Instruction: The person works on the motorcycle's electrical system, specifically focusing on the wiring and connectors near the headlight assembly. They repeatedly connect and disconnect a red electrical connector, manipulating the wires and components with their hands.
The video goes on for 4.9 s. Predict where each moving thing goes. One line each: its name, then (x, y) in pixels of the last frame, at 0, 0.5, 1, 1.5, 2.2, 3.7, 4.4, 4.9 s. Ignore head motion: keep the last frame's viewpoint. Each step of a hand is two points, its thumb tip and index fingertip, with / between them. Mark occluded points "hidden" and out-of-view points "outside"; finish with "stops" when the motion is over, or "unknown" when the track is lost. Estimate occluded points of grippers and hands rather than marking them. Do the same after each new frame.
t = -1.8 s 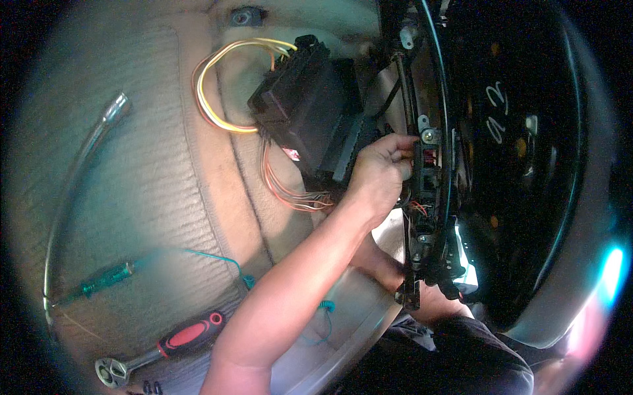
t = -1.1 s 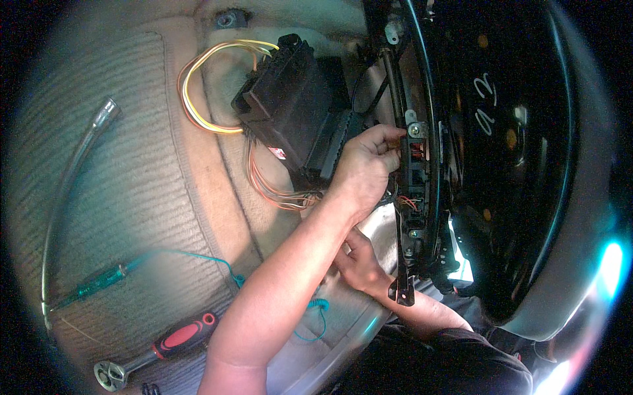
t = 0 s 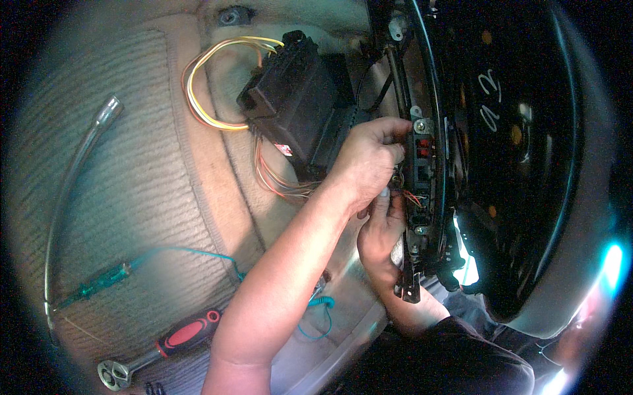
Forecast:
red two-socket electrical connector: (423, 148) (421, 147) (399, 146) (395, 135) (411, 137) (419, 148) stops
left hand: (406, 152)/(417, 134) (394, 152)/(398, 127) (387, 154)/(392, 134) (386, 143)/(387, 134) (398, 134)/(411, 120) (400, 145)/(410, 131) (402, 138)/(410, 123) (395, 136)/(405, 123)
right hand: (382, 190)/(372, 186) (387, 196)/(371, 196) (375, 197)/(362, 198) (375, 191)/(367, 183) (368, 175)/(363, 167) (377, 176)/(364, 171) (374, 172)/(375, 164) (369, 172)/(369, 164)

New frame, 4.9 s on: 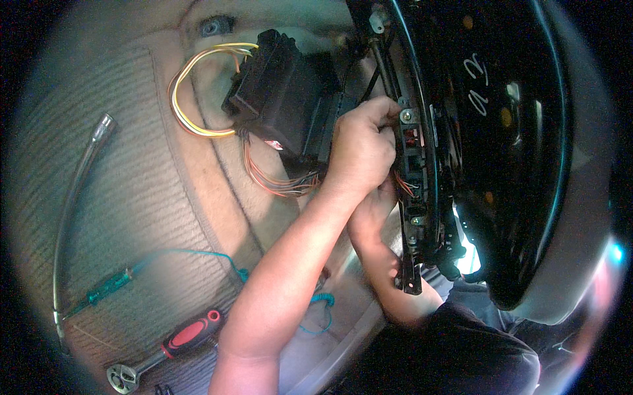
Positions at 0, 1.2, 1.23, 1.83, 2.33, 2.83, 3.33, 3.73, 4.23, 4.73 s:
left hand: (387, 128)/(396, 114) (393, 130)/(398, 108) (394, 131)/(397, 108) (396, 139)/(410, 126) (390, 138)/(403, 128) (385, 134)/(393, 115) (385, 139)/(386, 126) (385, 140)/(390, 125) (395, 142)/(407, 128) (397, 139)/(408, 126)
right hand: (364, 166)/(364, 158) (374, 161)/(369, 155) (373, 161)/(367, 156) (373, 163)/(369, 160) (368, 165)/(366, 163) (361, 175)/(360, 169) (374, 178)/(357, 182) (368, 181)/(359, 175) (368, 179)/(361, 172) (372, 175)/(360, 172)

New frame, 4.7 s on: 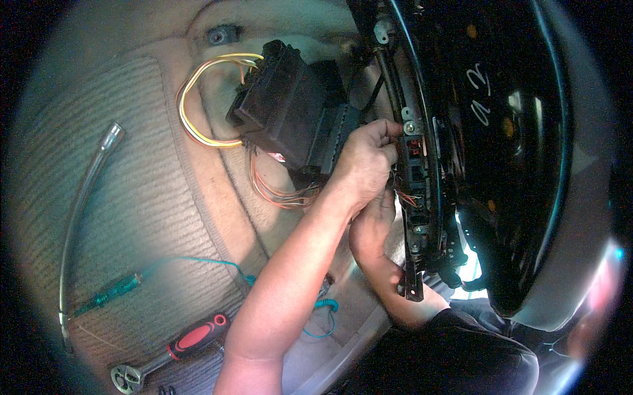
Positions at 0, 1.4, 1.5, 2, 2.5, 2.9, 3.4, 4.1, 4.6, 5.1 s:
red electrical plug with latch: hidden hidden hidden hidden hidden hidden (403, 229) (354, 211) (340, 220) (394, 161)
left hand: (400, 149)/(411, 135) (404, 134)/(414, 133) (414, 136)/(420, 136) (421, 171)/(420, 142) (422, 165)/(407, 121) (415, 143)/(405, 115) (413, 142)/(404, 122) (417, 153)/(407, 121) (411, 155)/(401, 108) (404, 195)/(397, 173)
right hand: (376, 183)/(364, 180) (373, 185)/(357, 183) (371, 184)/(362, 181) (373, 184)/(363, 177) (374, 182)/(363, 175) (352, 196)/(363, 182) (391, 248)/(408, 202) (371, 274)/(377, 238) (343, 242)/(359, 211) (375, 232)/(398, 173)

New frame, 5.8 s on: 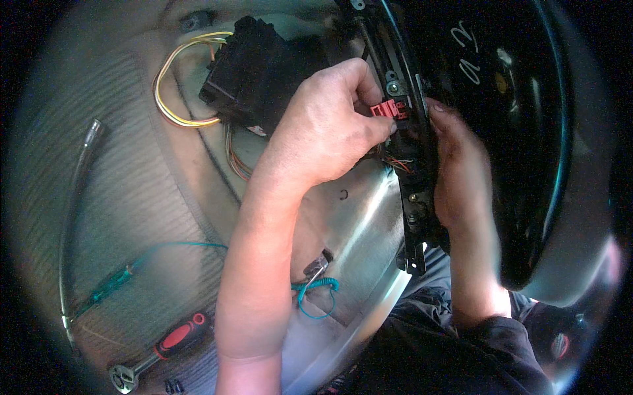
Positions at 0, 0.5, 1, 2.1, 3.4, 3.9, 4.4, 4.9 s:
red electrical plug with latch: (386, 110) (386, 107) (398, 114) (399, 111) (400, 111) (400, 117) (386, 116) (387, 104)
left hand: (385, 122)/(371, 106) (377, 111)/(369, 96) (391, 119)/(380, 101) (391, 116)/(383, 98) (400, 124)/(373, 111) (383, 132)/(371, 117) (377, 126)/(382, 109) (373, 125)/(371, 101)
right hand: (437, 110)/(415, 99) (436, 100)/(417, 93) (436, 111)/(422, 98) (433, 110)/(421, 99) (432, 115)/(422, 106) (426, 120)/(418, 110) stops

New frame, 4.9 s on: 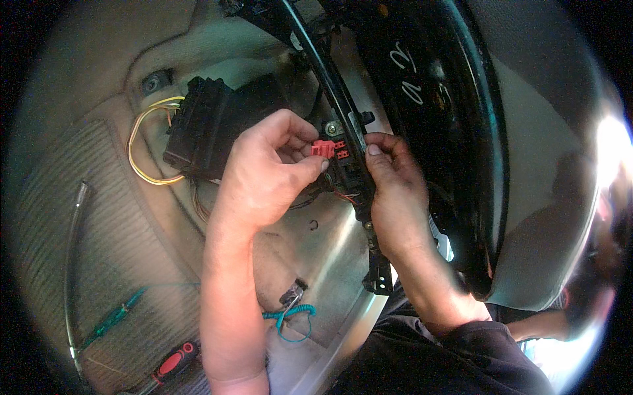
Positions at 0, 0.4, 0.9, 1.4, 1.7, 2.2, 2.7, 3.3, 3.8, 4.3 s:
red electrical plug with latch: (323, 149) (338, 152) (343, 159) (343, 159) (345, 159) (345, 161) (312, 133) (316, 128) (302, 142) (306, 137)
left hand: (320, 165)/(316, 143) (325, 162)/(325, 142) (338, 166)/(335, 149) (340, 164)/(332, 151) (341, 165)/(333, 149) (346, 180)/(328, 165) (317, 137)/(329, 147) (322, 139)/(327, 134) (331, 150)/(335, 133) (330, 145)/(332, 129)
right hand: (372, 147)/(364, 142) (374, 149)/(367, 140) (374, 145)/(366, 133) (374, 144)/(366, 134) (374, 144)/(366, 138) (374, 143)/(365, 140) (375, 137)/(364, 131) (375, 133)/(367, 126) (378, 129)/(360, 130) (378, 129)/(372, 121)

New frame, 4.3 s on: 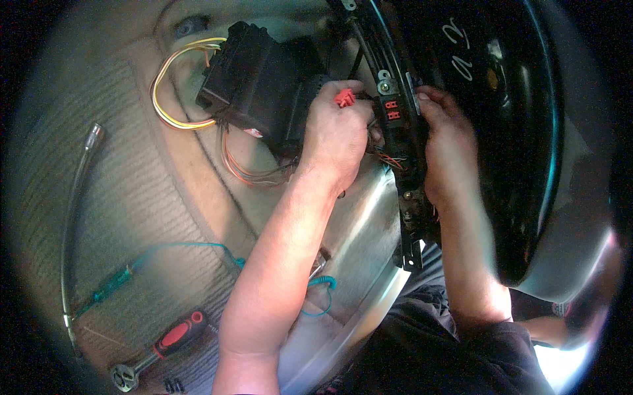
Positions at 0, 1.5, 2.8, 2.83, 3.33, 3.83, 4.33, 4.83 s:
red electrical plug with latch: (344, 98) (365, 103) (361, 114) (361, 112) (360, 108) (370, 113) (370, 117) (364, 112)
left hand: (370, 108)/(372, 93) (378, 126)/(386, 122) (382, 127)/(388, 115) (382, 127)/(389, 115) (378, 129)/(387, 121) (370, 125)/(369, 117) (376, 122)/(378, 110) (375, 122)/(378, 112)
right hand: (421, 97)/(414, 89) (429, 87)/(405, 95) (420, 90)/(401, 100) (421, 90)/(400, 100) (423, 85)/(399, 97) (425, 86)/(400, 99) (424, 88)/(400, 101) (431, 89)/(416, 92)

